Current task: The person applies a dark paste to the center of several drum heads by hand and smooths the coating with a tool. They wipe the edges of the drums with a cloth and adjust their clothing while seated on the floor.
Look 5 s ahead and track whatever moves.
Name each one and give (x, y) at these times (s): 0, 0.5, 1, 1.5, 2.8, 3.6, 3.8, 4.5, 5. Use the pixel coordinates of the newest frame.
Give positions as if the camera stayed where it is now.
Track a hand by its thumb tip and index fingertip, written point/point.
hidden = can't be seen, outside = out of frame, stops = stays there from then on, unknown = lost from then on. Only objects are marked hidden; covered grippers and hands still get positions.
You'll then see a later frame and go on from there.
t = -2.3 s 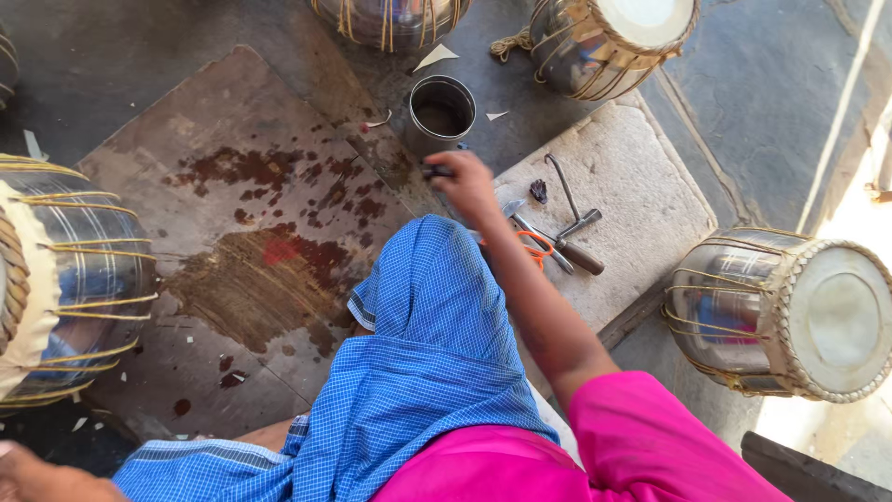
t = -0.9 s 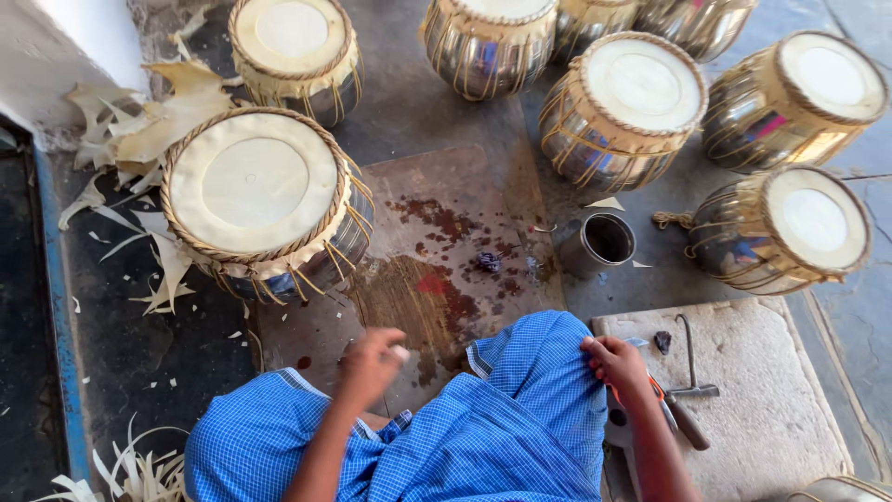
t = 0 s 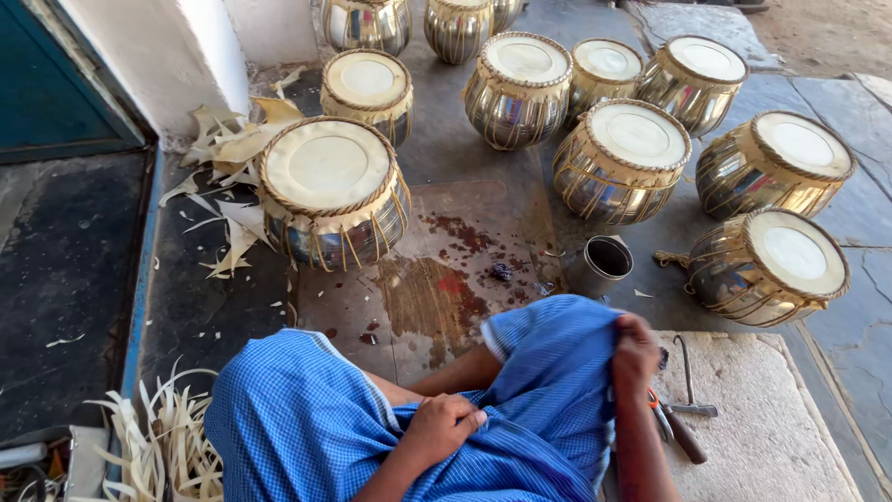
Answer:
left hand: (486, 417)/(477, 415) (503, 465)/(505, 449) (535, 500)/(530, 494) (546, 469)/(553, 459) outside (540, 491)/(541, 479) (469, 444)/(476, 432) (466, 459)/(468, 452) (468, 454)/(472, 451)
right hand: (627, 315)/(619, 308) (627, 454)/(631, 461) outside outside outside (486, 466)/(490, 470) (481, 454)/(486, 460) (501, 479)/(504, 476) outside

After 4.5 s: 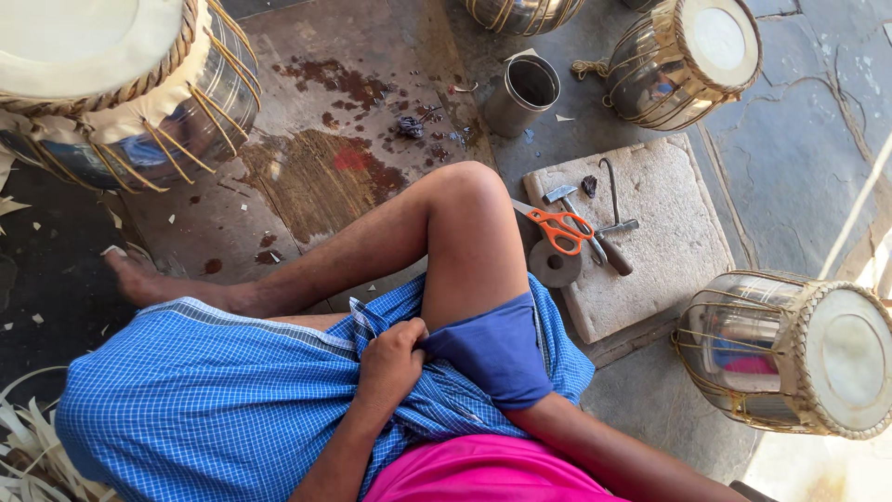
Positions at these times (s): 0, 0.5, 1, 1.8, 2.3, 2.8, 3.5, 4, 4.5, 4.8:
small flat red object: hidden hidden (504, 355) (507, 360) (514, 334) (518, 401) (526, 378) hidden hidden hidden
left hand: (421, 347)/(421, 341) (420, 340)/(424, 336) (429, 342)/(421, 305) (475, 365)/(467, 356) (480, 342)/(474, 335) (507, 394)/(489, 368) (526, 352)/(519, 344) (538, 387)/(532, 383) (546, 378)/(545, 375) (550, 380)/(545, 382)
right hand: (458, 350)/(458, 344) (502, 406)/(495, 401) (517, 357)/(514, 348) outside (509, 202)/(490, 208) (546, 415)/(517, 392) (550, 396)/(536, 374) (503, 360)/(492, 354) (509, 335)/(505, 333) (533, 333)/(529, 334)

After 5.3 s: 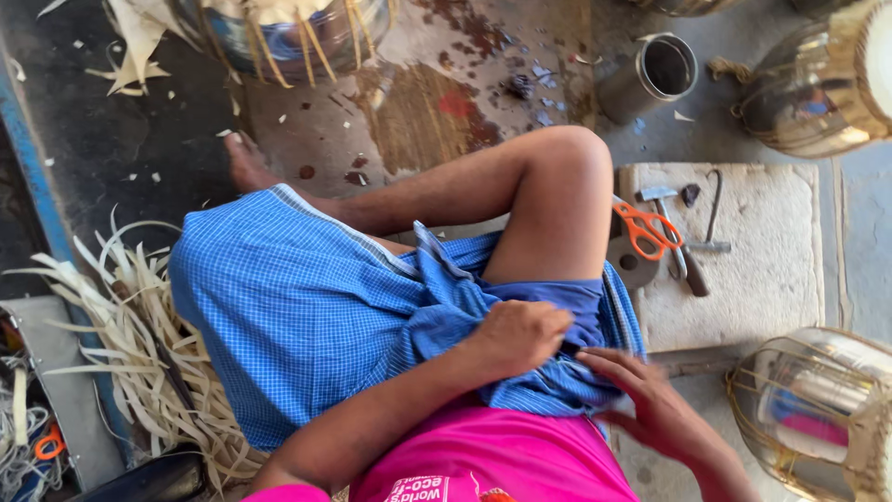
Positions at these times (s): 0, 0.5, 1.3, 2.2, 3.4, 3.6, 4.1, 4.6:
large metal drum with cream head and loose laces: (279, 28) (279, 28) (279, 28) outside (407, 66) (404, 67) (396, 62) (431, 53)
wooden-handled metal tool: (691, 271) (691, 271) (691, 271) (691, 271) (691, 271) (691, 271) (670, 277) (766, 198)
left hand: (558, 335)/(556, 330) (432, 328)/(433, 282) (468, 324)/(457, 308) outside (405, 170)/(330, 136) (394, 173)/(324, 137) (370, 173)/(313, 146) (329, 83)/(298, 57)
right hand: (601, 402)/(590, 367) (450, 222)/(438, 213) (469, 242)/(463, 236) (432, 36)/(418, 28) (523, 41)/(534, 11) (598, 134)/(600, 110) (665, 286)/(680, 281) (748, 242)/(743, 231)

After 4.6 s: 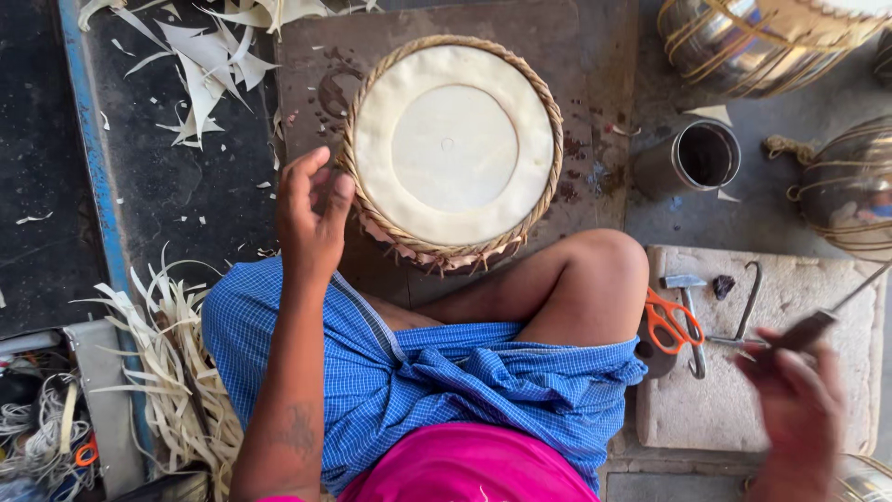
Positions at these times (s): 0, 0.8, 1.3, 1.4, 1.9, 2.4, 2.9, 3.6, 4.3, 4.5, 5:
large metal drum with cream head and loose laces: (452, 153) (457, 163) (463, 169) (462, 169) (461, 168) (450, 160) stops
small dark wad of cloth: (557, 164) (557, 164) (557, 164) (557, 164) (557, 164) (557, 164) (557, 164) (557, 164) (719, 171) (660, 159) (555, 97)
wooden-handled metal tool: (815, 323) (604, 135) (603, 136) (598, 134) (587, 125) (608, 155) (727, 372) (720, 369) hidden hidden hidden
left hand: (348, 182)/(324, 154) (310, 142)/(345, 176) (323, 122)/(340, 146) (321, 124)/(339, 146) (326, 126)/(337, 150) (365, 211)/(340, 177) (339, 222)/(313, 193) (302, 228)/(296, 218) (330, 212)/(328, 205) (340, 205)/(326, 188) (366, 149)/(344, 115)
right hand: (791, 364)/(788, 349) (584, 173)/(585, 161) (596, 165)/(588, 159) (590, 165)/(582, 158) (577, 167)/(572, 157) (606, 183)/(601, 183) (705, 382)/(730, 382) (583, 189)/(590, 168) (723, 173)/(727, 151) (666, 173)/(672, 147) (544, 106)/(547, 90)

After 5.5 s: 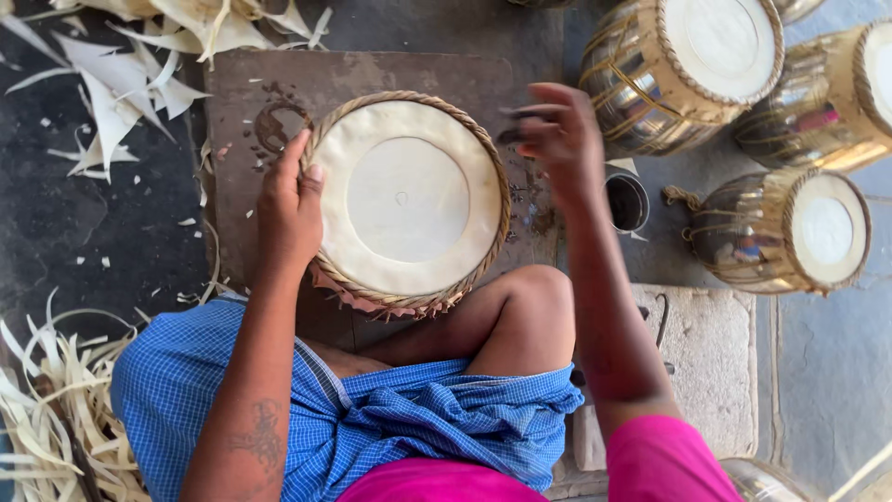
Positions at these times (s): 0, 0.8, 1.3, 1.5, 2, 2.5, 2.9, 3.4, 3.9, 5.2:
small dark wad of cloth: (513, 135) (579, 182) (617, 210) (477, 247) (332, 292) (377, 310) (317, 317) (295, 307) (393, 299) (343, 312)
left hand: (317, 166)/(301, 130) (311, 172)/(293, 142) (315, 165)/(302, 135) (318, 158)/(305, 131) (330, 154)/(316, 129) (334, 151)/(320, 127) (330, 152)/(317, 127) (334, 149)/(320, 125) (330, 152)/(317, 129) (326, 156)/(311, 128)
right hand: (527, 123)/(533, 95) (607, 200)/(613, 186) (625, 213)/(632, 191) (478, 258)/(478, 230) (376, 282)/(360, 264) (418, 293)/(402, 283) (363, 305)/(332, 289) (346, 296)/(329, 275) (429, 284)/(410, 266) (375, 309)/(350, 298)

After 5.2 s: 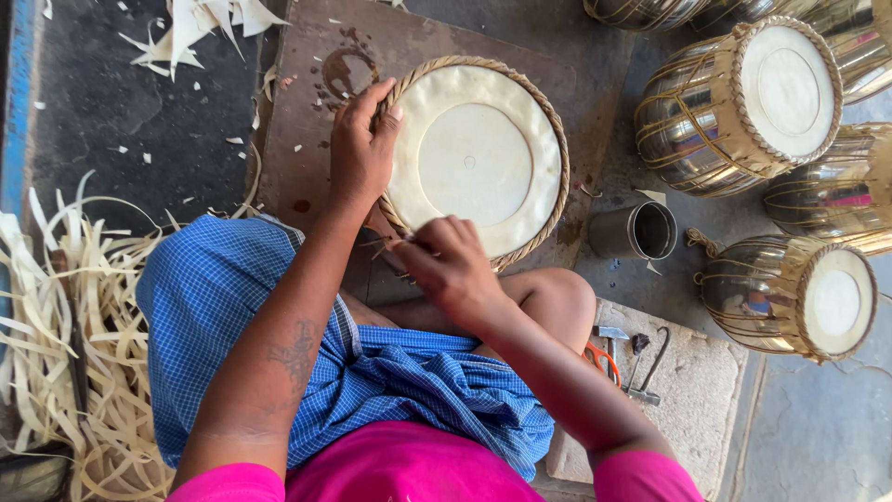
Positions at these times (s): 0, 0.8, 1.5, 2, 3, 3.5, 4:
small dark wad of cloth: (404, 251) (463, 266) (478, 269) (520, 244) (500, 250) (585, 236) hidden
left hand: (398, 109)/(389, 79) (397, 110)/(387, 79) (394, 109)/(385, 80) (380, 105)/(361, 87) (387, 181)/(360, 194) (386, 143)/(365, 100) (379, 145)/(358, 104)
right hand: (412, 266)/(395, 248) (458, 281)/(453, 267) (501, 281)/(493, 264) (515, 254)/(523, 233) (496, 265)/(503, 243) (593, 246)/(592, 228) (632, 228)/(628, 223)

